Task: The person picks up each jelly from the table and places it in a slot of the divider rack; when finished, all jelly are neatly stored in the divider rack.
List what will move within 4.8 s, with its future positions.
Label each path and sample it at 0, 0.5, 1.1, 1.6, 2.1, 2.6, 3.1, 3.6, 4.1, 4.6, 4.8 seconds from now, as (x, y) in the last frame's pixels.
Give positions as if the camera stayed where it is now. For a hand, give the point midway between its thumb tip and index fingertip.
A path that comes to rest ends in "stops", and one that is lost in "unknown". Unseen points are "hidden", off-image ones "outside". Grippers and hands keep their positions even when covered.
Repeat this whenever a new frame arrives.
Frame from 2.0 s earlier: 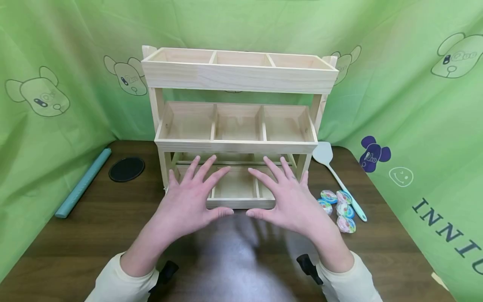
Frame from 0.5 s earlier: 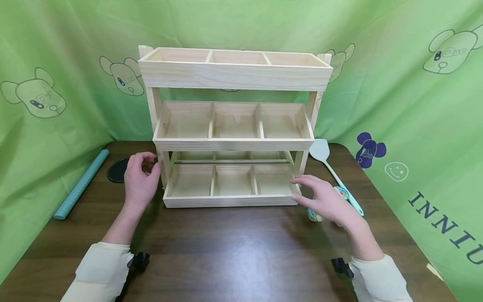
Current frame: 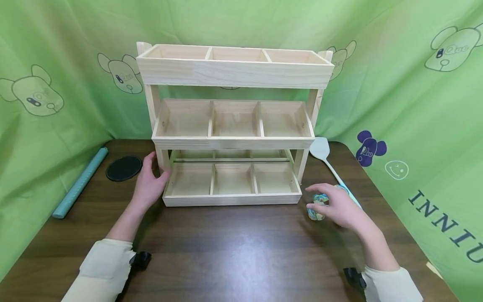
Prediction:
yellow jelly cup: (315, 214) (315, 212) (312, 214) (308, 214) (306, 215) (306, 215) (295, 207) (275, 193) (257, 187) (241, 184) (233, 183)
left hand: (162, 159) (163, 160) (163, 160) (164, 161) (165, 163) (167, 169) (170, 174) stops
right hand: (312, 199) (315, 212) (314, 216) (310, 216) (309, 218) (308, 218) (297, 209) (277, 195) (259, 188) (242, 186) (234, 185)

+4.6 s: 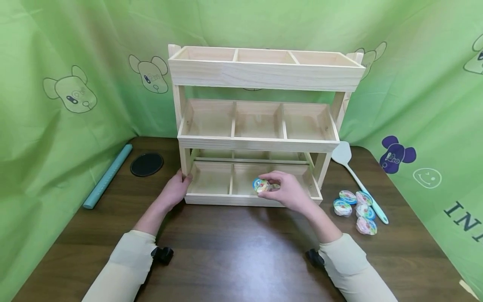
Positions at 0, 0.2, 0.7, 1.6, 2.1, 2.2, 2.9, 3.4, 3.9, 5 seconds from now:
yellow jelly cup: (262, 185) (253, 184) (238, 180) (220, 179) (215, 178) (214, 178) (205, 176) stops
right hand: (262, 188) (254, 186) (239, 182) (220, 181) (214, 180) (213, 180) (203, 178) (202, 179) (201, 178) (208, 174)

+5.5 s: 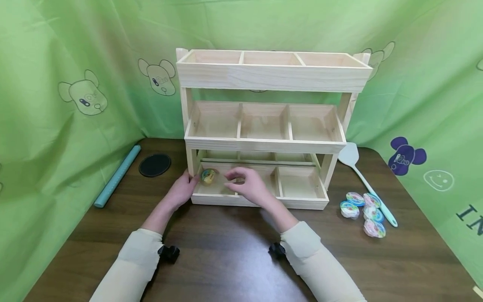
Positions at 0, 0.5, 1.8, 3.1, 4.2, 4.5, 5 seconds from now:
right hand: (228, 181) (243, 182) (280, 180) (320, 187) (352, 198) (352, 202) (348, 208)

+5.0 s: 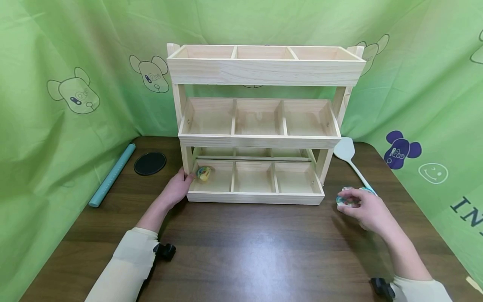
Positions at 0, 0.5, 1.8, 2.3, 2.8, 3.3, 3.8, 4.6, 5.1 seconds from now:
white jelly cup: (344, 202) (339, 203) (336, 207) (330, 200) (311, 193) (298, 187) (280, 185) (264, 183) (245, 181)
right hand: (344, 203) (341, 205) (338, 209) (330, 200) (311, 193) (297, 188) (281, 186) (263, 184) (245, 183)

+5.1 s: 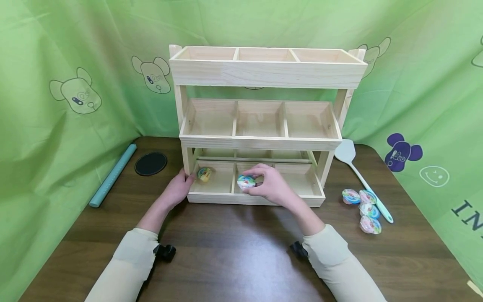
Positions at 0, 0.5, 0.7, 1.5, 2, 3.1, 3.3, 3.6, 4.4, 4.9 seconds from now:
white jelly cup: (246, 182) (232, 182) (227, 183) (218, 182) (216, 181) stops
right hand: (246, 184) (232, 184) (226, 185) (217, 184) (215, 184) (212, 182) (214, 177) (226, 178) (262, 182) (291, 184)

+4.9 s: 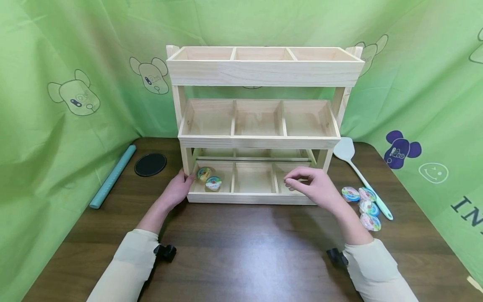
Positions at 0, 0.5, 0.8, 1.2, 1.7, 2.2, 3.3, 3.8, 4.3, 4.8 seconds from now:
pink jelly cup: (350, 194) (350, 194) (350, 194) (350, 194) (350, 194) (350, 195) (345, 192) (337, 187) (317, 183) (300, 181)
right hand: (290, 182) (317, 183) (332, 183) (346, 188) (350, 192) (350, 194) (345, 193) (339, 187) (319, 185) (300, 182)

